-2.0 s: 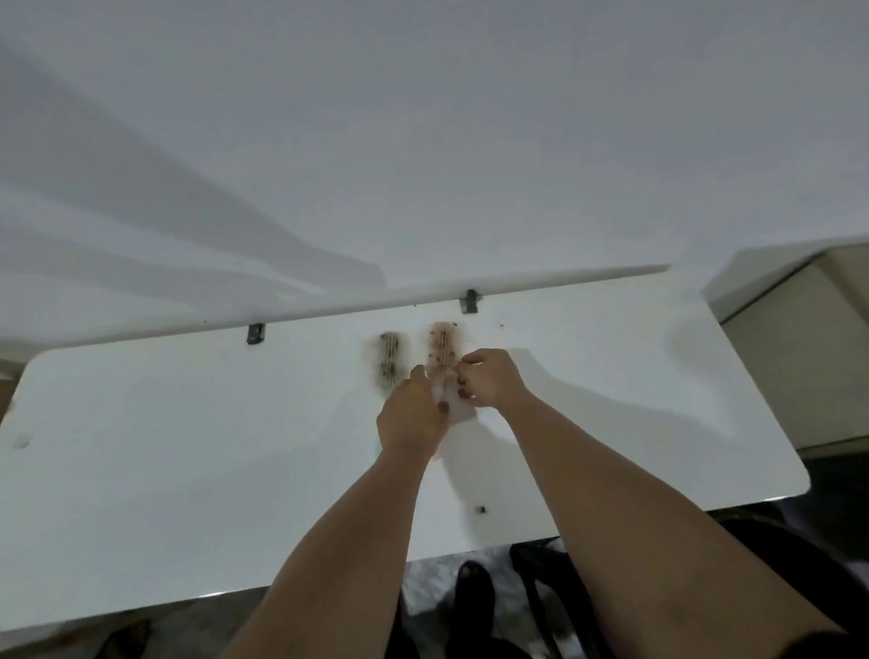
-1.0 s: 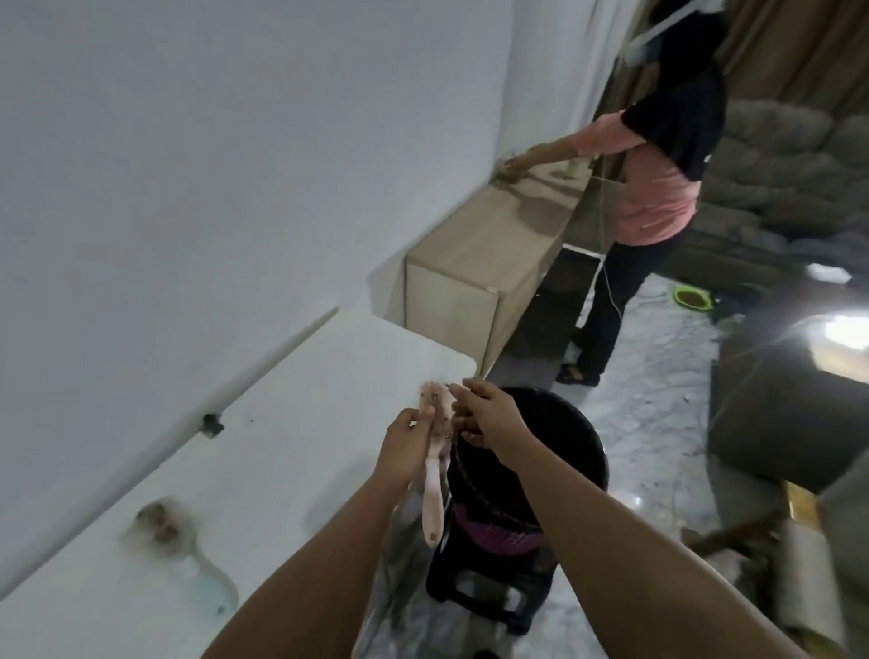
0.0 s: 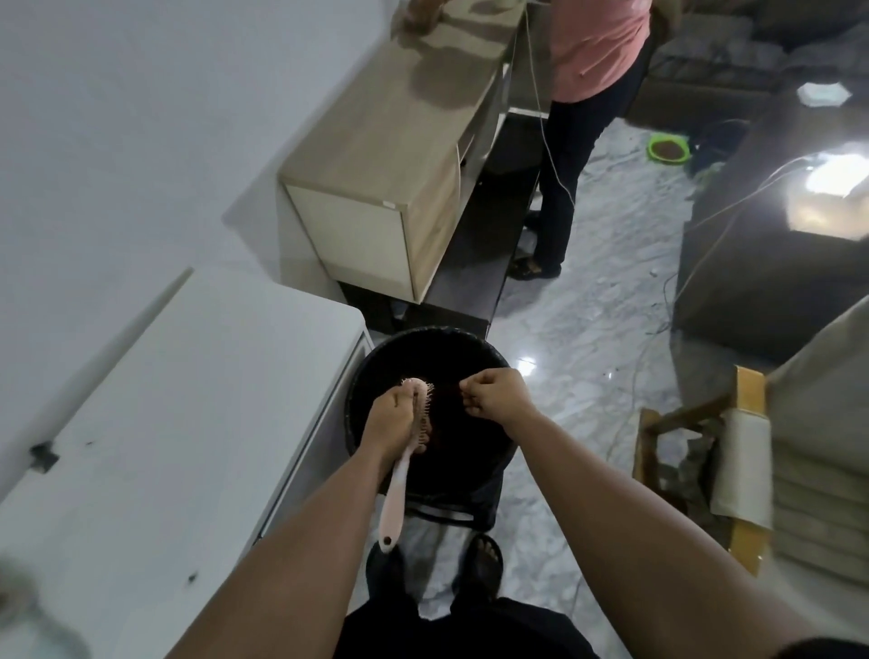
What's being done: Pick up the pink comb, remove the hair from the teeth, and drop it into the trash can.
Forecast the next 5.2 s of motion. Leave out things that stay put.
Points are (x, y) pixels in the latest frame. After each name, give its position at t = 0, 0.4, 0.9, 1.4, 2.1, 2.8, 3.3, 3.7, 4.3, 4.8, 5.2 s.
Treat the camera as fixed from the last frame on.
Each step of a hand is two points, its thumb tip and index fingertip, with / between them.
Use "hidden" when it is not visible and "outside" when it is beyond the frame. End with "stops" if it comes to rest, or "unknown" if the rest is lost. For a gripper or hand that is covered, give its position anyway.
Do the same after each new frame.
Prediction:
pink comb: (403, 459) (380, 439) (386, 442) (376, 443) (379, 429) (390, 430) (382, 422) (390, 418) (402, 417) (393, 412) (383, 398)
left hand: (407, 383)/(423, 408) (379, 371)/(392, 390) (398, 366)/(402, 381) (379, 370)/(384, 386) (383, 357)/(391, 376) (402, 362)/(405, 381) (382, 358)/(387, 366) (397, 364)/(405, 370) (404, 355)/(413, 371) (408, 351)/(413, 365) (388, 334)/(398, 349)
right hand: (466, 388)/(465, 395) (495, 391)/(481, 393) (411, 386)/(413, 389) (486, 410)/(467, 412) (454, 403)/(453, 408) (438, 400)/(439, 401) (479, 406)/(474, 403) (460, 398)/(450, 389) (436, 365)/(432, 370) (416, 355)/(415, 357) (448, 357)/(441, 364)

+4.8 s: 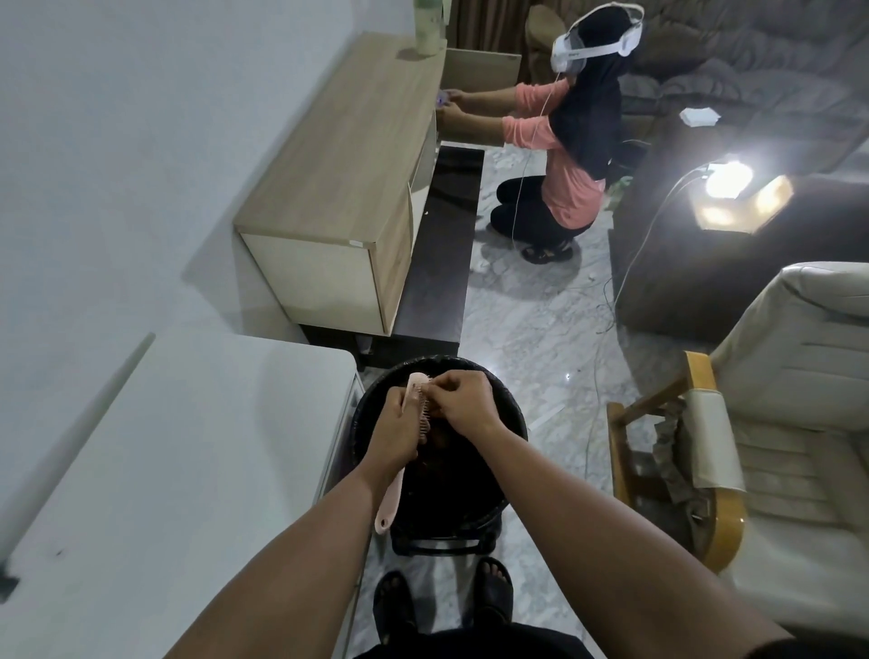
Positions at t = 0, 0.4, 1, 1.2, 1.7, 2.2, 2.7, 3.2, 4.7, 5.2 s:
pink comb: (402, 450) (388, 437) (392, 439) (398, 445) (382, 429) (397, 440) (407, 448) (406, 439) (416, 430) (438, 457)
left hand: (418, 386)/(422, 399) (393, 373)/(402, 385) (393, 378)/(407, 390) (400, 388)/(417, 403) (376, 374)/(383, 378) (396, 385)/(417, 404) (407, 402)/(420, 398) (408, 387)/(420, 390) (405, 377)/(422, 378) (446, 408)/(466, 417)
right hand: (424, 389)/(424, 391) (454, 386)/(448, 393) (501, 429)/(490, 430) (462, 420)/(464, 393) (487, 442)/(483, 429) (451, 422)/(450, 425) (436, 404)/(440, 403) (466, 397)/(462, 404) (486, 398)/(476, 403) (455, 401)/(454, 408)

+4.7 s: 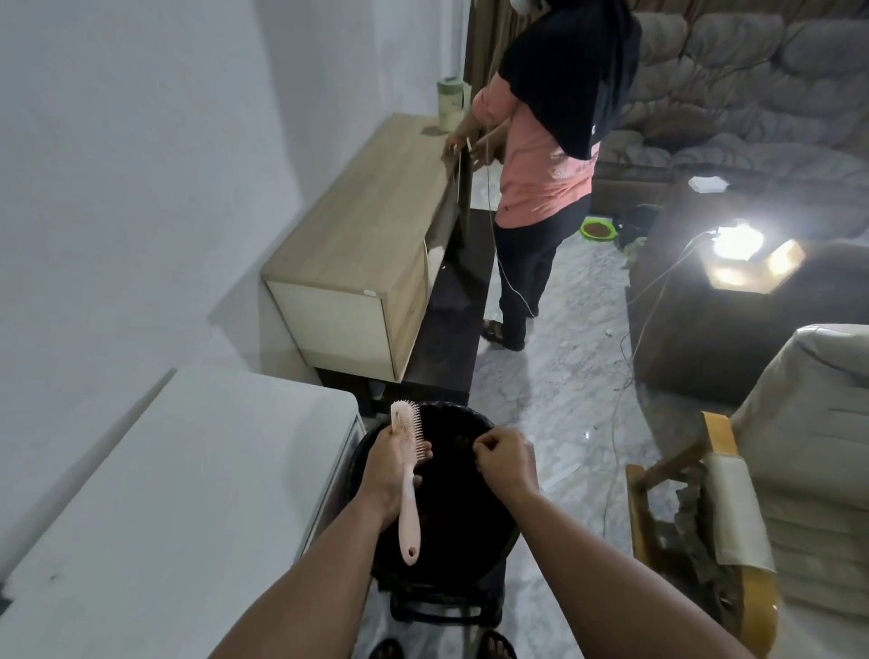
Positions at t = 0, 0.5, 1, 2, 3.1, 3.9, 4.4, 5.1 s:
pink comb: (407, 478) (427, 508) (431, 505) (387, 492) (383, 513) (418, 498) (385, 491) (407, 467)
left hand: (399, 424)/(417, 426) (438, 457)/(457, 468) (429, 459)/(453, 467) (394, 458)/(416, 459) (398, 482)/(414, 499) (416, 484)/(420, 507) (394, 455)/(408, 469) (409, 436)/(433, 423)
right hand: (481, 450)/(470, 454) (448, 450)/(446, 457) (437, 462)/(435, 447) (469, 450)/(458, 458) (479, 459)/(468, 457) (446, 479)/(454, 481) (439, 471)/(445, 455) (422, 436)/(422, 426)

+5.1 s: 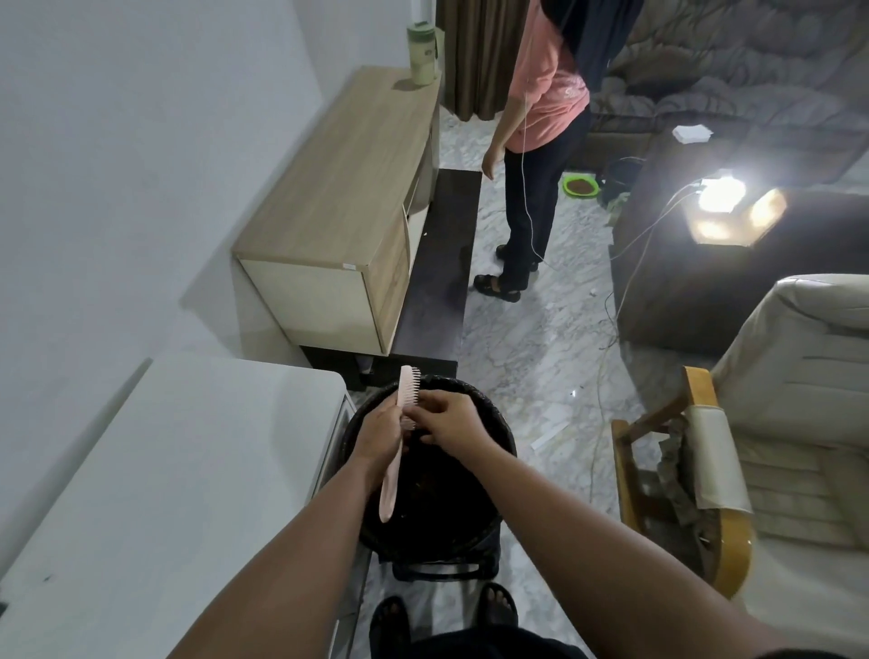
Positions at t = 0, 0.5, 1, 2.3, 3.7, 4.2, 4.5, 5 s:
pink comb: (399, 440) (381, 451) (401, 455) (401, 451) (395, 459) (362, 448) (391, 449) (397, 442)
left hand: (399, 409)/(423, 395) (380, 419)/(401, 414) (415, 419)/(433, 429) (405, 415)/(427, 424) (412, 428)/(427, 440) (360, 409)/(382, 416) (396, 408)/(420, 416) (392, 409)/(411, 391)
right hand: (412, 408)/(412, 398) (500, 429)/(485, 431) (411, 414)/(415, 409) (466, 408)/(458, 411) (440, 411)/(432, 412) (477, 399)/(469, 396) (413, 404)/(411, 401) (458, 383)/(448, 387)

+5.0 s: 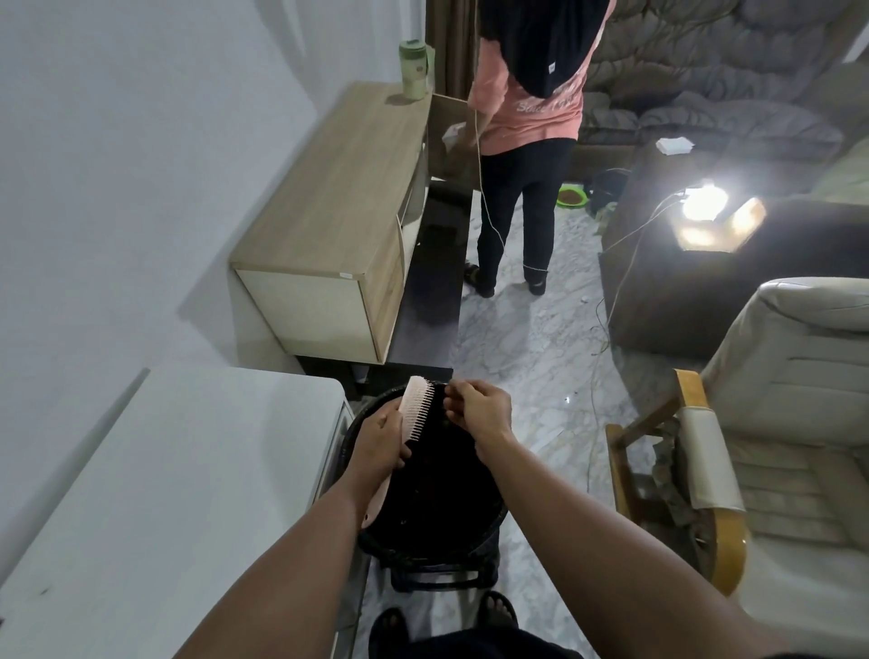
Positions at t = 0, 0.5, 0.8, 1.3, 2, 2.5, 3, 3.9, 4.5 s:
pink comb: (398, 446) (390, 445) (372, 446) (390, 442) (386, 444) (389, 453) (403, 444) (379, 435) (403, 439)
left hand: (392, 413)/(410, 396) (382, 408)/(401, 396) (368, 410)/(380, 401) (382, 416)/(401, 409) (379, 420)/(392, 415) (386, 425)/(405, 418) (412, 415)/(434, 408) (372, 409)/(392, 395) (404, 412)/(429, 398)
right hand: (457, 387)/(447, 391) (475, 394)/(464, 403) (468, 425)/(461, 428) (457, 412)/(449, 413) (473, 439)/(462, 434) (450, 440)/(448, 430) (413, 410)/(420, 408) (449, 437)/(451, 432) (412, 409)/(412, 415)

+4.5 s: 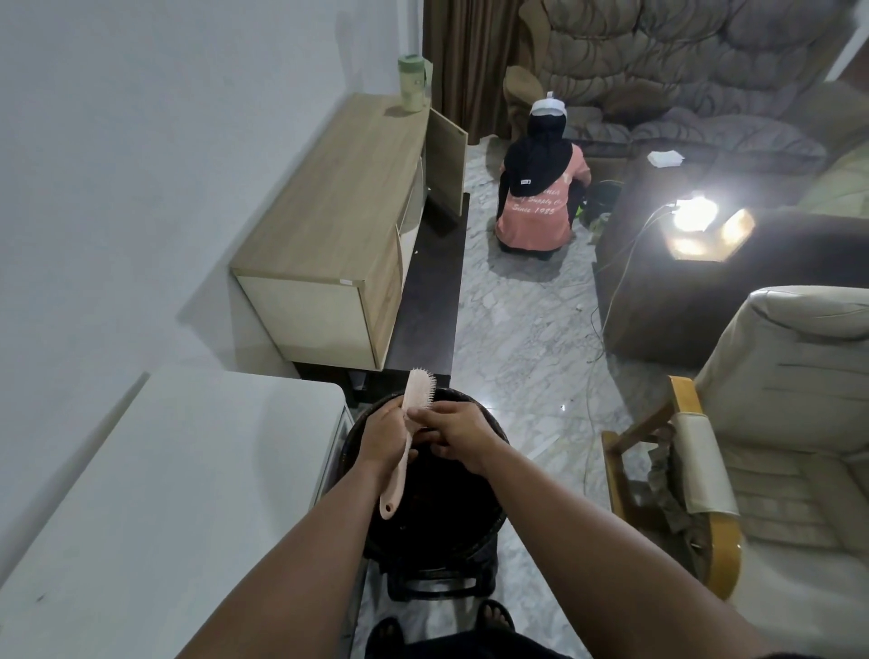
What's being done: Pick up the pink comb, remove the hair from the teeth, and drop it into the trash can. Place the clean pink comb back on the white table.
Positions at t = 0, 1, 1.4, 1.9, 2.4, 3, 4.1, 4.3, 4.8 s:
pink comb: (405, 442) (412, 439) (406, 447) (397, 461) (387, 452) (372, 415) outside outside outside
left hand: (406, 415)/(431, 402) (413, 414)/(435, 397) (407, 425)/(432, 412) (405, 443)/(429, 436) (395, 412)/(402, 425) (353, 383)/(359, 402) outside outside outside
right hand: (414, 412)/(413, 418) (409, 405)/(417, 398) (497, 410)/(485, 420) (449, 405)/(451, 428) (453, 443)/(450, 431) (384, 447)/(383, 442) outside outside outside

